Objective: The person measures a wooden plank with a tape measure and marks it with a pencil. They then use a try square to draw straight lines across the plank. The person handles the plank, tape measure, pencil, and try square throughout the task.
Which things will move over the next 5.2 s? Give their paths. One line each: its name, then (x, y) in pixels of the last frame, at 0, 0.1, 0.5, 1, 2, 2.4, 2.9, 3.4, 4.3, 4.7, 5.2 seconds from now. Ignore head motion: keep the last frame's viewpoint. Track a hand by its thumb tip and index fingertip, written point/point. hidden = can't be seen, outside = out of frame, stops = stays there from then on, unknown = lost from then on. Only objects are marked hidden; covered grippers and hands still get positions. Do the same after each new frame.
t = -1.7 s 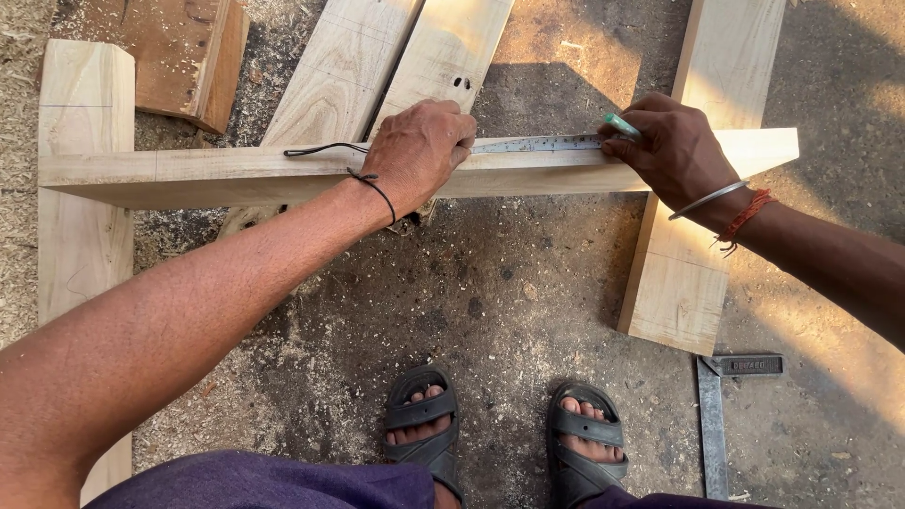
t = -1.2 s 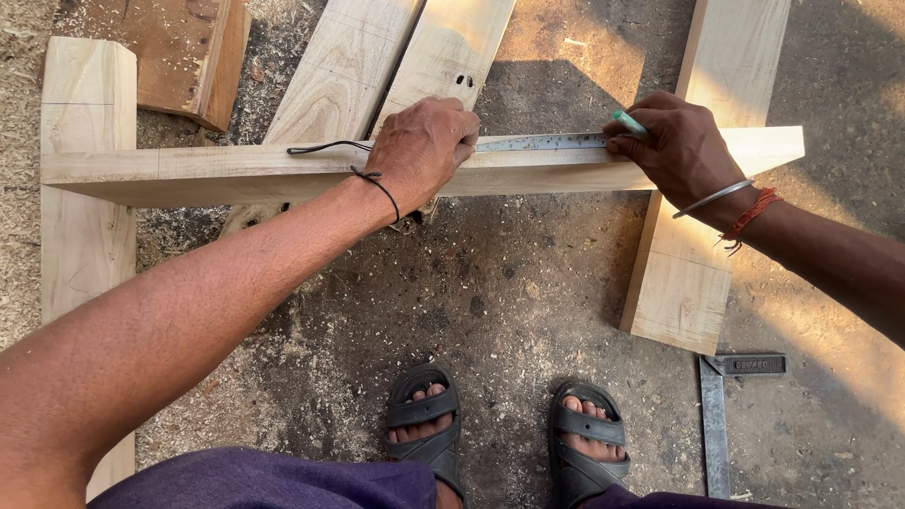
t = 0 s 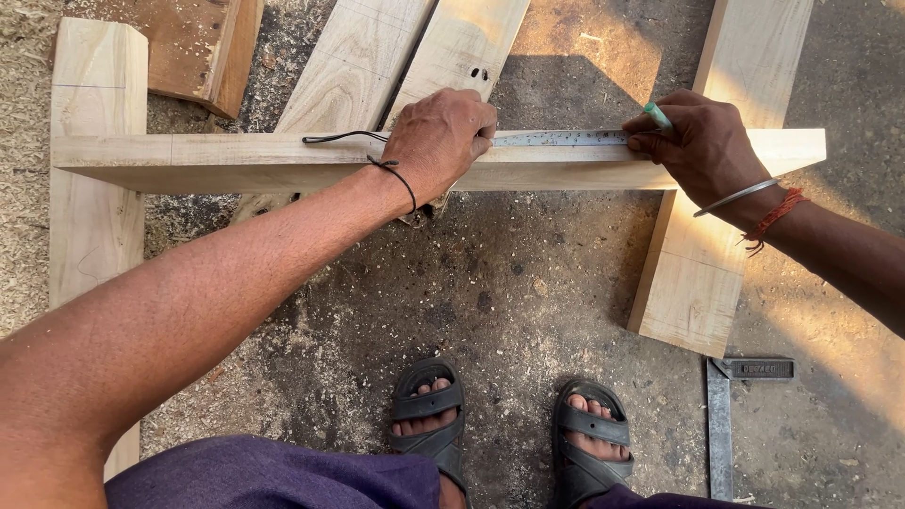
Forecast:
pencil with green end: (660, 119) (661, 119) (660, 118) (660, 118) (662, 116) (663, 117) (663, 119) (664, 119) (714, 99) (592, 138) (587, 133)
right hand: (634, 142)/(628, 131) (634, 142)/(628, 130) (633, 142)/(629, 130) (632, 142)/(628, 130) (634, 142)/(630, 130) (635, 143)/(630, 131) (634, 142)/(630, 129) (636, 141)/(630, 131) (690, 70)/(644, 119) (548, 133)/(536, 136) (548, 140)/(538, 139)

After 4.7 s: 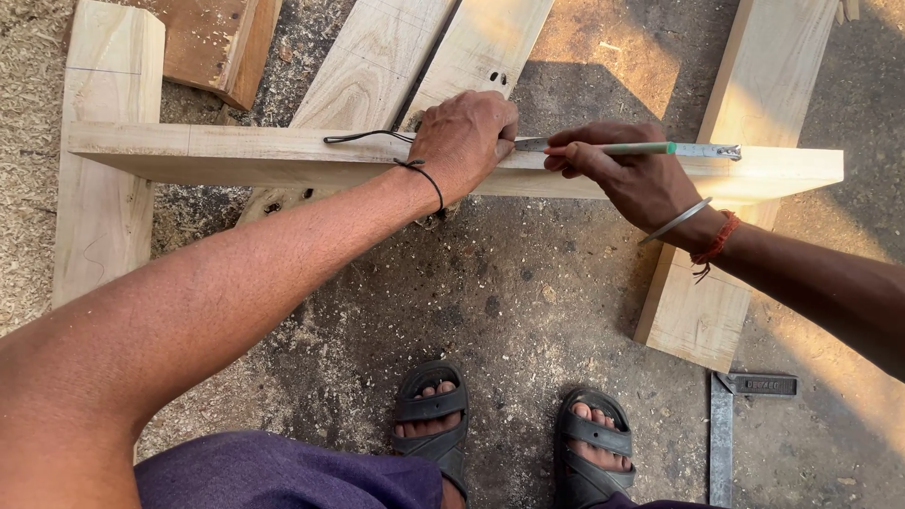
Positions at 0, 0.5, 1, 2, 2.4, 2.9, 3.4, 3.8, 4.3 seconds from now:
long pale wooden plank: (462, 165) (462, 165) (462, 165) (462, 165) (476, 164) (506, 170) (589, 187) (606, 193) (606, 193)
white and blue tape measure: (468, 161) (472, 162) (471, 162) (474, 160) (458, 169) (431, 167) (406, 174) (399, 180) (396, 181)
pencil with green end: (609, 148) (604, 143) (603, 142) (601, 143) (637, 170) (675, 174) (809, 176) (751, 149) (729, 144)
left hand: (507, 144)/(497, 149) (512, 145)/(503, 150) (513, 145)/(505, 149) (512, 146)/(502, 149) (487, 119)/(481, 127) (459, 122)/(451, 123) (456, 145)/(448, 143) (454, 157)/(447, 154) (453, 159)/(446, 156)
right hand: (566, 141)/(553, 144) (565, 148)/(554, 147) (566, 147)/(553, 146) (565, 149)/(552, 146) (599, 168)/(597, 141) (652, 178)/(655, 150) (764, 174)/(765, 153) (713, 159)/(696, 150) (690, 165)/(680, 170)

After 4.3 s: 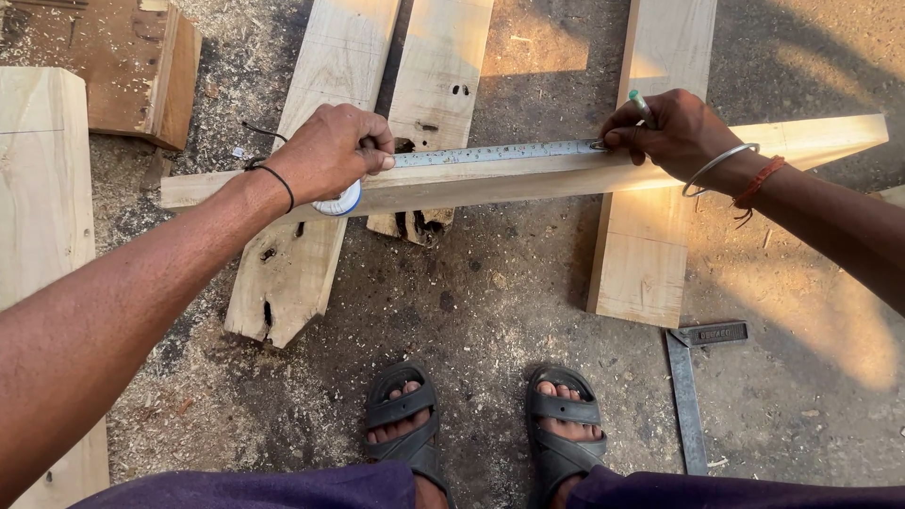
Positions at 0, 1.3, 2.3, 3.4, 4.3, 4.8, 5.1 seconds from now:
white and blue tape measure: (337, 195) (334, 196) (382, 177) (385, 176) (395, 176) stops
pencil with green end: (643, 110) (644, 115) (650, 112) (651, 115) (668, 97) (551, 146) (549, 150)
left hand: (389, 165)/(382, 164) (384, 162)/(378, 160) (421, 162)/(407, 170) (416, 159)/(411, 168) (418, 158)/(416, 168) (421, 158)/(418, 166) (426, 158)/(423, 167)
right hand: (612, 136)/(607, 143) (613, 135)/(605, 137) (618, 134)/(611, 133) (617, 135)/(611, 137) (634, 109)/(623, 126) (526, 136)/(514, 144) (518, 149)/(508, 153)

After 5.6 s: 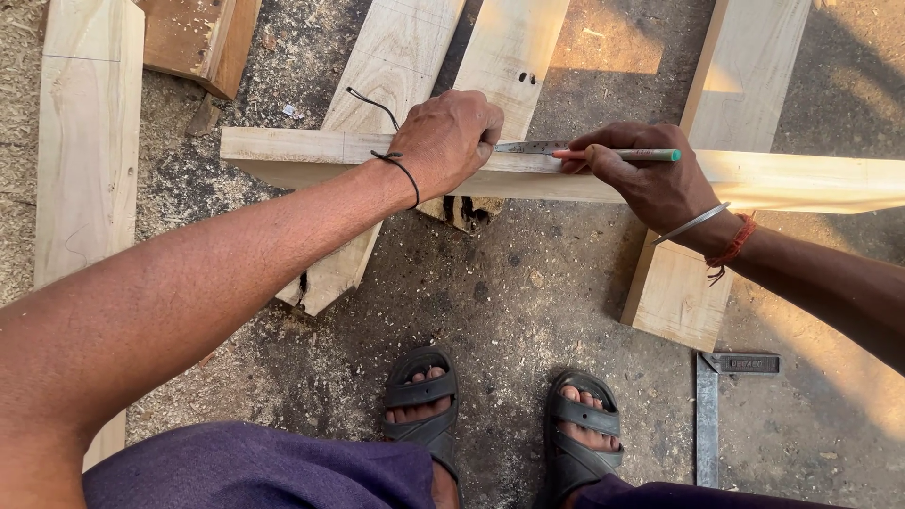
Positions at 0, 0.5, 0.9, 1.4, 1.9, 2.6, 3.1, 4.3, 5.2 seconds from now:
white and blue tape measure: (452, 157) (452, 158) (452, 157) (452, 157) (452, 157) (452, 157) (454, 157) (429, 171) (394, 174)
pencil with green end: (615, 154) (614, 154) (615, 154) (616, 153) (615, 151) (636, 142) (627, 134) (630, 136) (633, 129)
left hand: (481, 142)/(476, 150) (478, 144)/(473, 152) (480, 142)/(475, 152) (480, 141)/(475, 151) (480, 143)/(475, 151) (482, 143)/(477, 151) (485, 144)/(480, 151) (474, 150)/(461, 152) (436, 141)/(433, 145)
right hand: (588, 149)/(573, 153) (585, 150)/(570, 154) (589, 150)/(572, 153) (588, 149)/(573, 152) (587, 150)/(572, 152) (615, 121)/(596, 149) (601, 157)/(601, 145) (604, 158)/(605, 150) (609, 158)/(607, 149)

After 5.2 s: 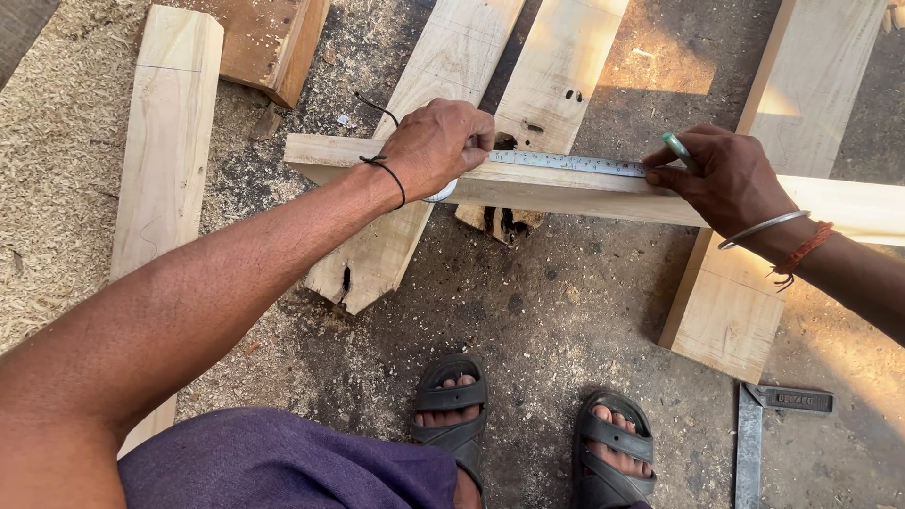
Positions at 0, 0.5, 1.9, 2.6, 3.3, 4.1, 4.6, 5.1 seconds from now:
pencil with green end: (680, 150) (680, 151) (662, 140) (631, 162) (607, 165) (604, 165) (604, 164) (630, 161)
right hand: (653, 177)/(652, 168) (653, 178)/(650, 169) (643, 125)/(612, 145) (593, 162)/(578, 160) (581, 162)/(563, 164) (580, 167)/(561, 164) (580, 169)/(562, 165) (613, 149)/(586, 164)

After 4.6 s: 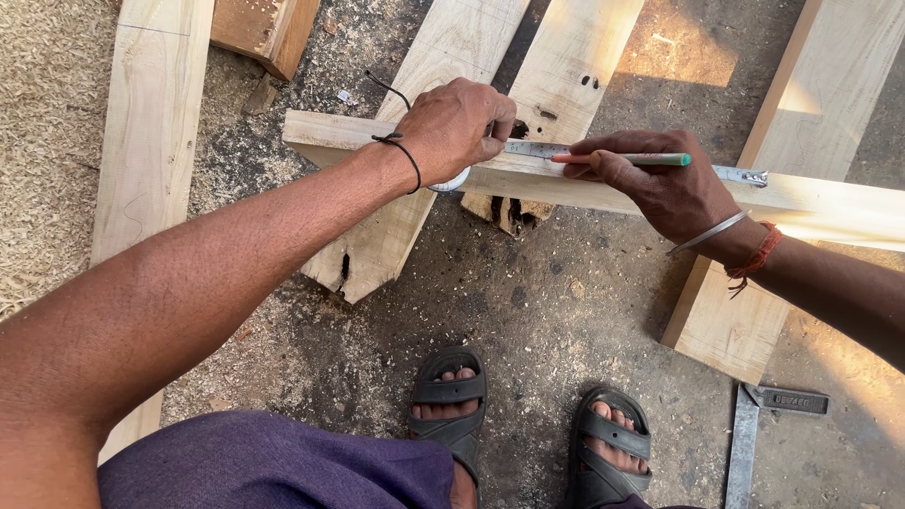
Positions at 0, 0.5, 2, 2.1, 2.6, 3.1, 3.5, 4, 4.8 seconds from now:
white and blue tape measure: (447, 174) (445, 169) (347, 141) (336, 142) (302, 136) (318, 148) (334, 165) (336, 166) (408, 307)
pencil with green end: (619, 158) (647, 156) (718, 126) (702, 123) (654, 126) (666, 126) (669, 126) (666, 127) (665, 317)
left hand: (495, 146)/(492, 146) (492, 140)/(490, 138) (402, 126)/(396, 122) (397, 129)/(394, 126) (377, 135)/(366, 131) (387, 142)/(376, 139) (385, 152)/(379, 139) (384, 151)/(375, 141) (479, 319)/(457, 319)
right hand: (595, 162)/(574, 156) (631, 143)/(599, 156) (682, 152)/(677, 153) (672, 147)/(665, 154) (625, 152)/(619, 159) (639, 151)/(633, 162) (641, 155)/(637, 165) (638, 155)/(632, 164) (646, 338)/(647, 350)

